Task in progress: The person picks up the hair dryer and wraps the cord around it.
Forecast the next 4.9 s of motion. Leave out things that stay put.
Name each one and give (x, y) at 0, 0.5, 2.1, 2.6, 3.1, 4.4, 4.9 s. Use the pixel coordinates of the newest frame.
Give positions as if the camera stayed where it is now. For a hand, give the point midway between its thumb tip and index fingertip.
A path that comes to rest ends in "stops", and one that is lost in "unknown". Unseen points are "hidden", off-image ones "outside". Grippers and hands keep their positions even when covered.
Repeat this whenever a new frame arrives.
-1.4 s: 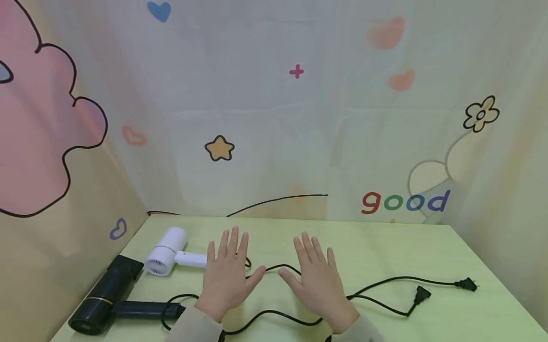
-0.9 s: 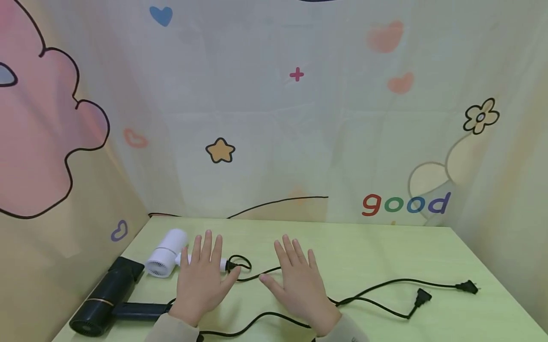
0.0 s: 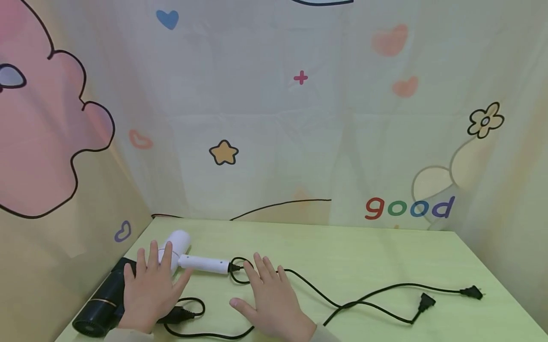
black hair dryer with cord: (113, 306) (113, 306) (122, 304) (122, 304) (123, 304) (239, 251) (261, 253)
left hand: (191, 251) (166, 253) (131, 280) (128, 290) (128, 293) (233, 231) (257, 232)
right hand: (244, 272) (233, 286) (242, 324) unknown

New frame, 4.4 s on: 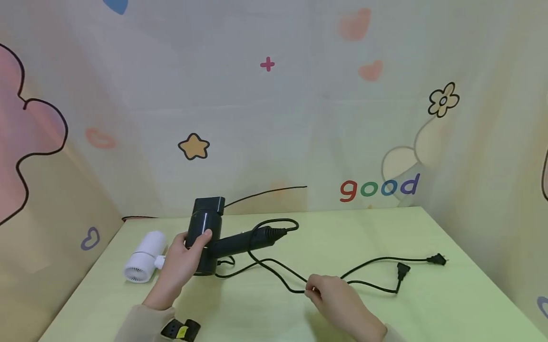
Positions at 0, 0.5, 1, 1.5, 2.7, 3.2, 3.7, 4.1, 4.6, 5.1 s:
black hair dryer with cord: (212, 247) (235, 247) (240, 252) (241, 270) (230, 244) (221, 233) (219, 231) (216, 228) (225, 228) (231, 233)
left hand: (208, 227) (232, 226) (237, 230) (244, 242) (225, 225) (216, 217) (213, 215) (211, 214) (218, 212) (225, 213)
right hand: (308, 286) (321, 282) (322, 270) (326, 248) (325, 222) (325, 259) (311, 283) (306, 284) (302, 274) (306, 262)

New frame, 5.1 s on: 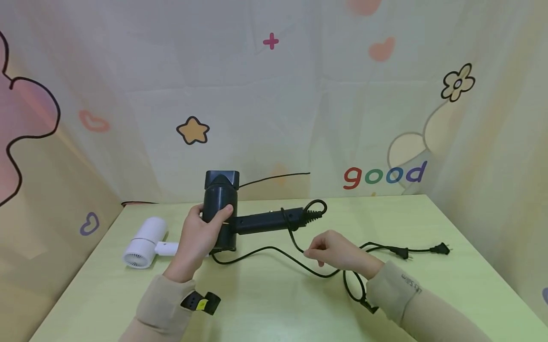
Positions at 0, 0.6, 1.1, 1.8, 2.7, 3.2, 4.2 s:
black hair dryer with cord: (232, 223) (241, 229) (246, 240) (249, 247) (241, 232) (234, 226) (218, 222)
left hand: (226, 202) (236, 207) (244, 215) (251, 219) (236, 209) (228, 205) (211, 203)
right hand: (308, 252) (307, 234) (308, 224) (312, 214) (304, 229) (306, 242) (304, 268)

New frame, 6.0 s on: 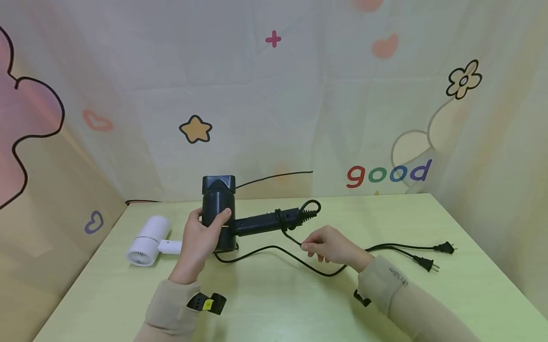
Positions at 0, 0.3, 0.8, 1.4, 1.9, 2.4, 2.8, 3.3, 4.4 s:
black hair dryer with cord: (230, 225) (234, 227) (238, 235) (244, 247) (246, 246) (243, 238) (241, 231) (232, 220) (228, 214)
left hand: (223, 205) (228, 207) (238, 211) (248, 219) (250, 218) (242, 212) (238, 207) (227, 198) (221, 194)
right hand: (303, 245) (305, 240) (309, 231) (310, 223) (308, 218) (307, 224) (304, 235) (306, 245) (292, 258)

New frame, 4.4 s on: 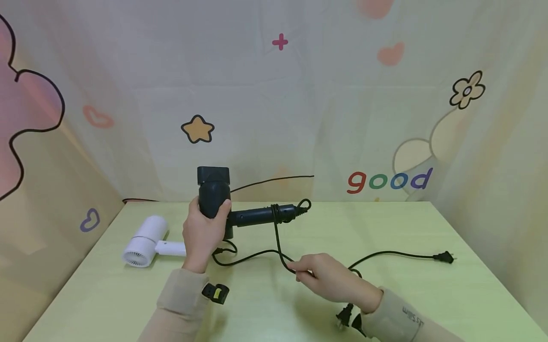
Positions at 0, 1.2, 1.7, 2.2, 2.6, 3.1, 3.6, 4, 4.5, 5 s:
black hair dryer with cord: (228, 217) (233, 213) (234, 215) (239, 220) (242, 228) (248, 241) (250, 247) (251, 246) (249, 241) (245, 233)
left hand: (221, 196) (224, 192) (224, 194) (235, 197) (241, 202) (251, 212) (259, 218) (257, 217) (252, 213) (243, 207)
right hand: (292, 263) (299, 243) (303, 242) (309, 236) (321, 230) (319, 225) (319, 217) (317, 212) (315, 213) (309, 222)

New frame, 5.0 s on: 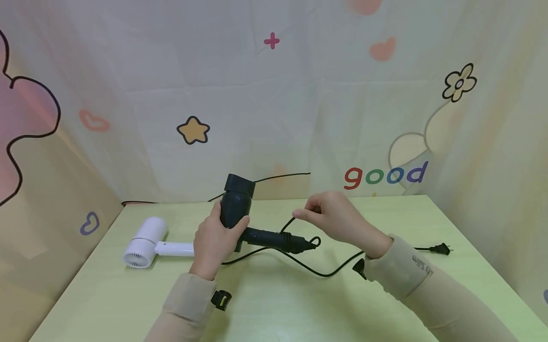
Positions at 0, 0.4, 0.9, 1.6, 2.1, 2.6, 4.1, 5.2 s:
black hair dryer with cord: (242, 232) (239, 225) (235, 218) (228, 216) (219, 213) (218, 212) (229, 213) (245, 229)
left hand: (240, 206) (235, 202) (229, 198) (220, 197) (211, 195) (210, 195) (217, 193) (241, 203)
right hand: (304, 218) (303, 225) (305, 238) (299, 256) (296, 273) (300, 277) (305, 251) (308, 225)

